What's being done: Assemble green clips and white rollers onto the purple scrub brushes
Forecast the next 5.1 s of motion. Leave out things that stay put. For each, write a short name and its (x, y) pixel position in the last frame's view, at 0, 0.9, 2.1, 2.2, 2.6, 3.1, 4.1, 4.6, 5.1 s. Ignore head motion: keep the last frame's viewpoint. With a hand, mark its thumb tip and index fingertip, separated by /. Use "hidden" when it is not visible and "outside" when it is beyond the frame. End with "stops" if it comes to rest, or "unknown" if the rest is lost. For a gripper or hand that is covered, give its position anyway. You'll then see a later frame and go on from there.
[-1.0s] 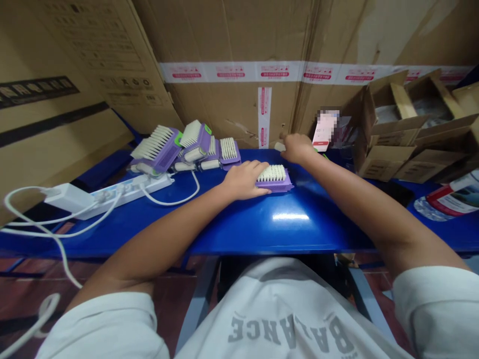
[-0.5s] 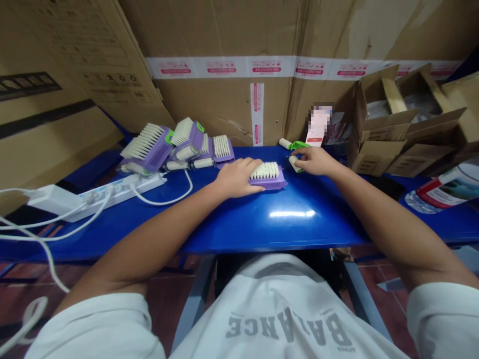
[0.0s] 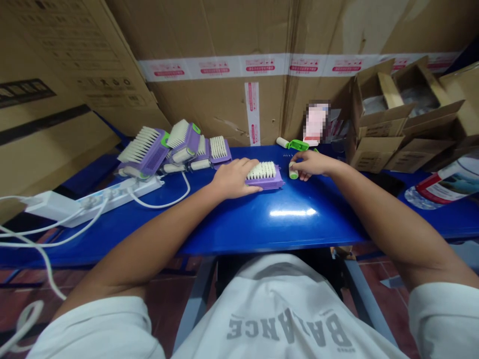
white roller with green clip: (293, 172) (287, 175) stops
right hand: (289, 172)/(290, 168) (289, 187)/(284, 179) (288, 189)/(274, 170) (288, 189)/(274, 169) (291, 187)/(279, 170) (285, 189)/(276, 176) (284, 192)/(273, 167) stops

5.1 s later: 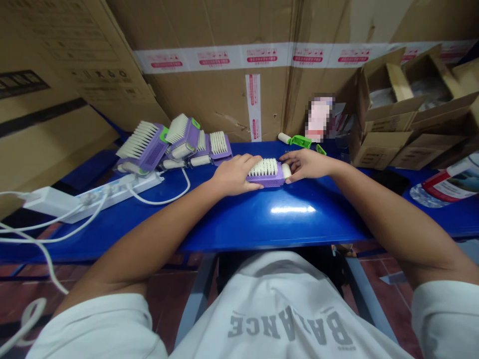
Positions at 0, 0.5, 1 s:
right hand: (285, 185)/(274, 163) (284, 186)/(274, 166) (284, 185)/(278, 174)

